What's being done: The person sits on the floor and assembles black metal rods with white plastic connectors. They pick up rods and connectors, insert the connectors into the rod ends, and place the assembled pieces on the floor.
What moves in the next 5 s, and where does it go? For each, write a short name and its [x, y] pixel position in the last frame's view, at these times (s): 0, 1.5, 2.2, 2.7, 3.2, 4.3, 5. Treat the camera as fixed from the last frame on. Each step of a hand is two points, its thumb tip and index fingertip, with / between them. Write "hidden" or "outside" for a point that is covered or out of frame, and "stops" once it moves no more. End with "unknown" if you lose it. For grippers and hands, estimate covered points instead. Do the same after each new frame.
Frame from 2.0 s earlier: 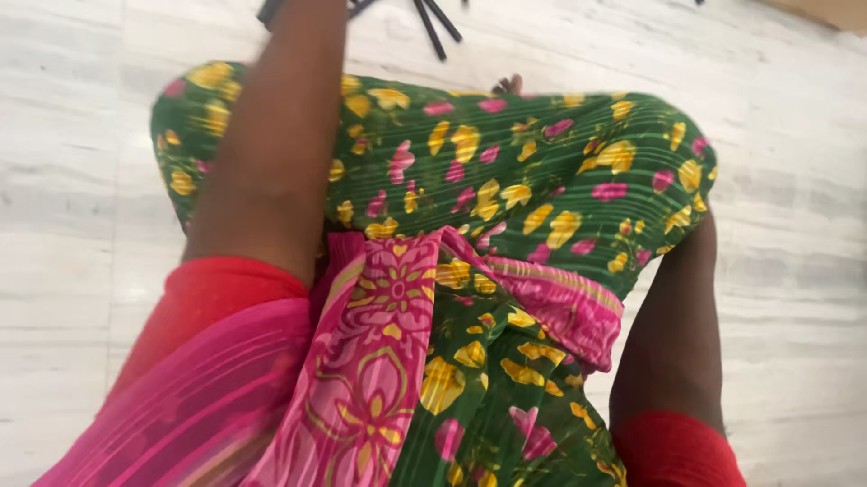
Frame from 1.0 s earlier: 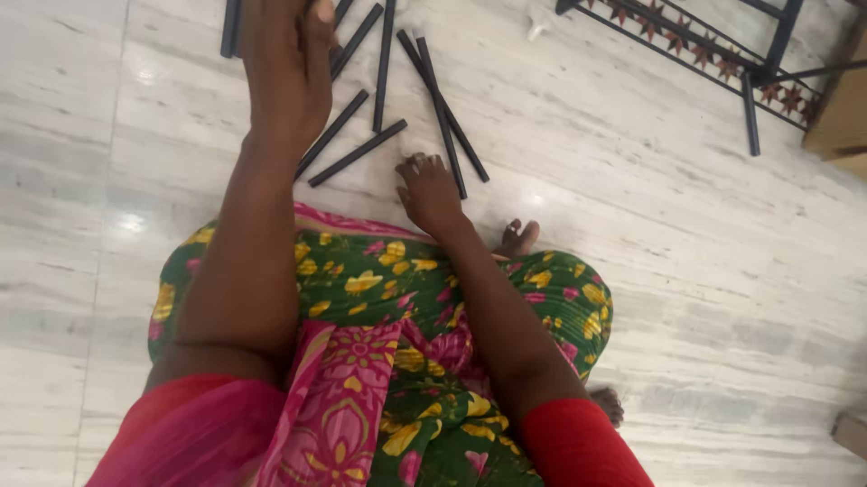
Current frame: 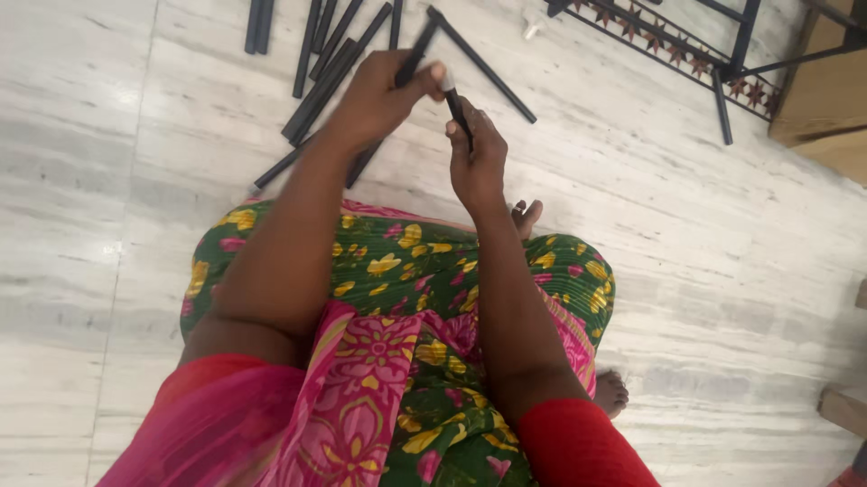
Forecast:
long thick black rod: [410, 65] [310, 64] [330, 80] [216, 84] hidden hidden [69, 9]
black rod: [461, 122] [525, 152] [508, 171] [481, 128] [495, 119] [380, 121] hidden
black rod: [482, 65] [482, 65] [482, 65] [482, 65] [552, 31] outside hidden
bunch of black rods: [325, 74] [325, 74] [325, 74] [325, 74] [325, 74] [269, 43] [280, 50]
left hand: [443, 78]/[432, 89] [436, 102]/[441, 88] [426, 128]/[434, 115] [278, 45]/[274, 33] [304, 44]/outside outside outside
right hand: [449, 120]/[458, 95] [478, 127]/[477, 103] [448, 136]/[451, 122] [434, 69]/[435, 62] [495, 48]/[561, 11] [340, 176]/[380, 93] outside

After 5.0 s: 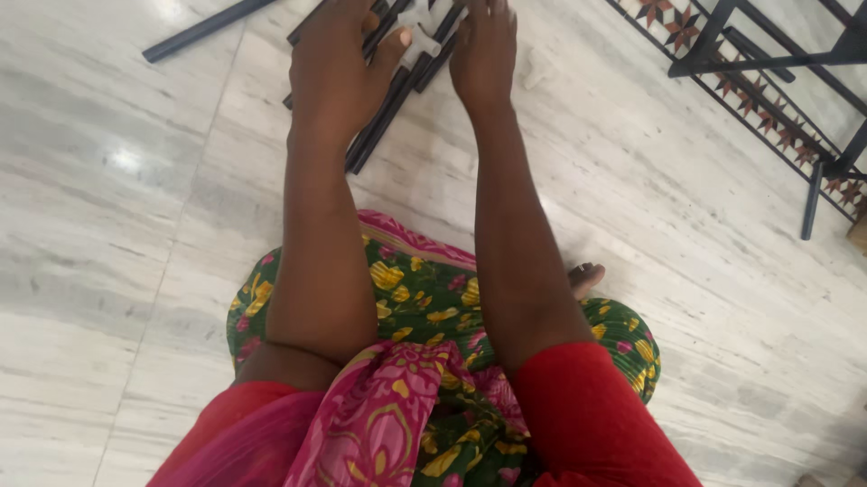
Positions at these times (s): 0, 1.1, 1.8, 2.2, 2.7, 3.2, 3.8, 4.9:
black rod: hidden hidden [461, 88] [579, 156] [531, 133] [509, 118] [515, 124] [555, 161]
white plastic connector: hidden hidden [501, 176] [518, 168] [540, 157] [498, 148] [496, 149] hidden
bunch of black rods: [383, 88] [381, 100] [374, 125] stops
left hand: [406, 35]/outside [408, 49]/outside [434, 149]/[456, 130] [541, 230]/[588, 195] [534, 163]/[530, 156] [522, 150]/[530, 141] [528, 159]/[537, 152] [536, 176]/[557, 153]

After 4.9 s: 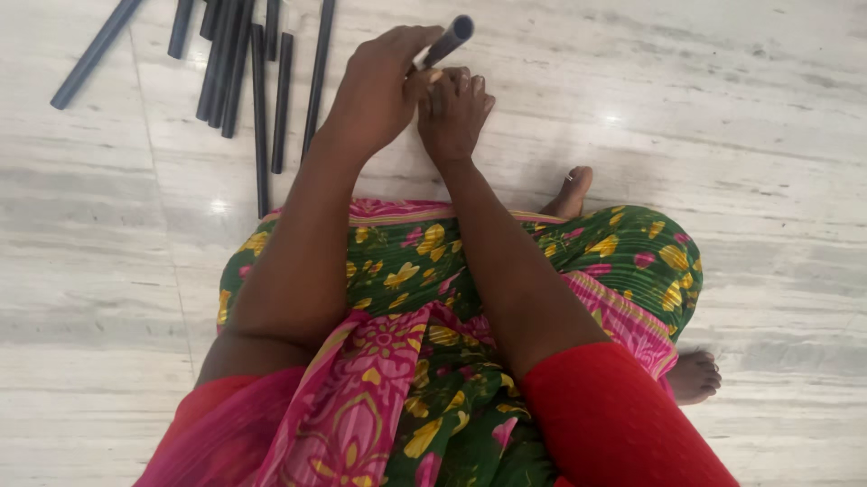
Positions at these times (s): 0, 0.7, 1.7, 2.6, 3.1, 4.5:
black rod: [439, 50] [422, 37] [400, 31] [429, 28] [428, 13] [416, 35]
left hand: [429, 74]/[434, 40] [432, 56]/[419, 48] [408, 44]/[401, 40] [439, 47]/[431, 41] [443, 43]/[434, 39] [440, 65]/[419, 47]
right hand: [428, 96]/[438, 77] [437, 143]/[449, 121] [620, 152]/[609, 135] [542, 152]/[547, 145] [526, 219]/[533, 219] [422, 93]/[434, 80]

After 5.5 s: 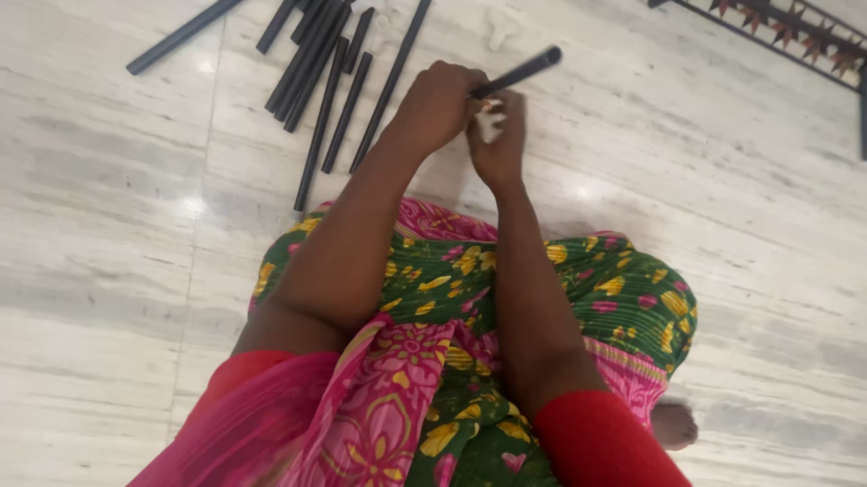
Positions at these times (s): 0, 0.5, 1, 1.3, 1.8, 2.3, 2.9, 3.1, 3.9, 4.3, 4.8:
black rod: [504, 81] [526, 77] [547, 57] [550, 63] [549, 104] [477, 128] [477, 126] [480, 127] stops
white plastic connector: [485, 122] [449, 128] [466, 107] [466, 111] [469, 132] [565, 152] [569, 144] [573, 146] [584, 125] [578, 153] [577, 164]
left hand: [485, 103]/[482, 93] [406, 51]/[393, 20] [430, 56]/[410, 11] [426, 55]/[409, 15] [409, 44]/[393, 7] [362, 29]/[346, 23] [368, 42]/[363, 37] [373, 34]/[369, 40] [364, 38]/[359, 19] [380, 36]/[370, 25] [391, 60]/[381, 21]
right hand: [470, 113]/[486, 88] [546, 65]/[528, 58] [590, 49]/[578, 24] [568, 49]/[567, 40] [542, 98]/[546, 90] [453, 130]/[449, 114] [464, 136]/[459, 112] [469, 133]/[464, 115] [478, 131]/[471, 115] [470, 132]/[471, 113] [469, 132]/[471, 114]

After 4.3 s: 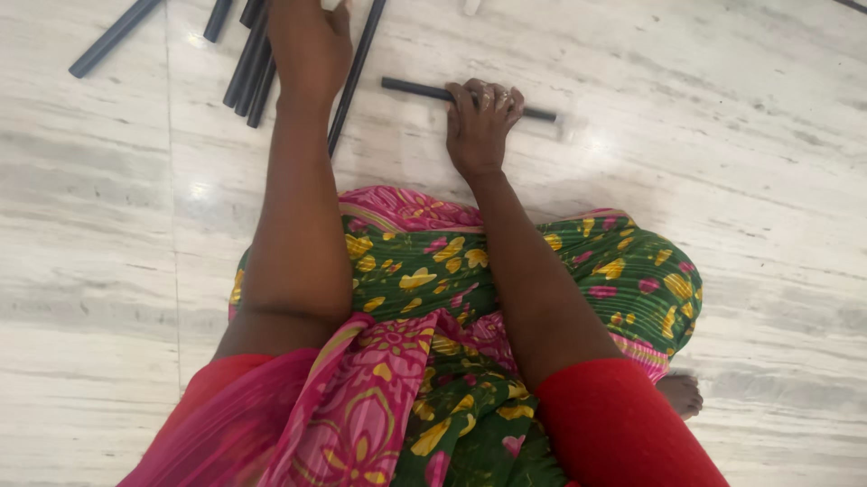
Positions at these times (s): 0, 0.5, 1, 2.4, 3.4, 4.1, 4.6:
black rod: [469, 99] [468, 101] [467, 101] [555, 198] [554, 196] stops
white plastic connector: [566, 122] [565, 134] [564, 134] [653, 235] [653, 223] stops
white plastic connector: hidden hidden hidden [477, 130] [460, 169] [466, 163] [472, 166]
left hand: [343, 7]/outside [359, 33]/outside [354, 15]/[346, 11] [473, 123]/[483, 119] [459, 161]/[461, 149] [464, 162]/[462, 156] [468, 164]/[467, 159]
right hand: [451, 107]/[451, 86] [450, 107]/[450, 87] [449, 107]/[451, 87] [535, 197]/[530, 180] [531, 194]/[531, 184] [536, 188]/[536, 181] [536, 187]/[535, 179]

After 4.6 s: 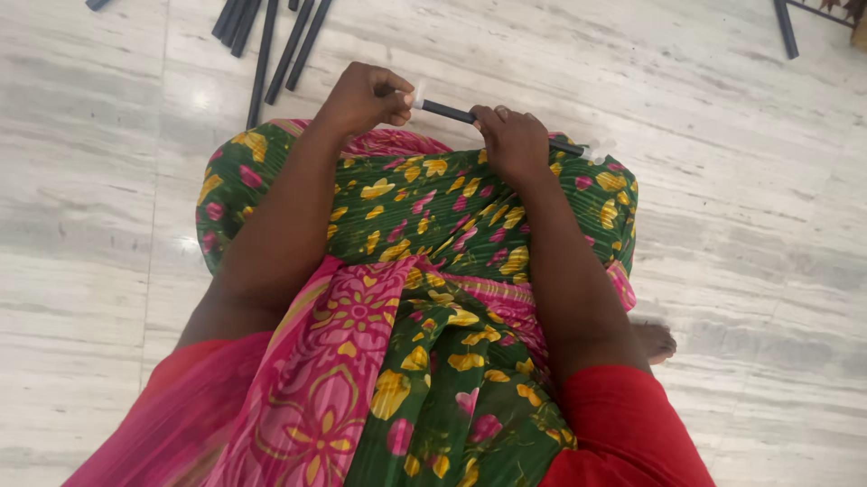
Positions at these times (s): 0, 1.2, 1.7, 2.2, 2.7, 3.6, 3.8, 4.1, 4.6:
black rod: [503, 127] [574, 11] [513, 23] [507, 75] [529, 77] [463, 79] [464, 62] [506, 84] [510, 102]
white plastic connector: [596, 154] outside outside [580, 68] [638, 92] [470, 26] [438, 13] [415, 59] [409, 104]
white plastic connector: [413, 99] [436, 26] [418, 64] [450, 86] [439, 59] [534, 89] [556, 96] [589, 107] [608, 99]
left hand: [407, 95]/[408, 92] [366, 31]/[367, 27] [360, 32]/[362, 21] [370, 38]/[369, 26] [372, 34]/[368, 23] [372, 35]/[369, 23] [372, 34]/[369, 22] [371, 34]/[368, 24] [404, 102]/[414, 83]
right hand: [479, 122]/[479, 113] [549, 23]/[548, 12] [497, 29]/[490, 24] [499, 49]/[489, 82] [509, 44]/[502, 80] [443, 65]/[452, 97] [444, 59]/[463, 81] [488, 83]/[500, 85] [498, 105]/[499, 96]

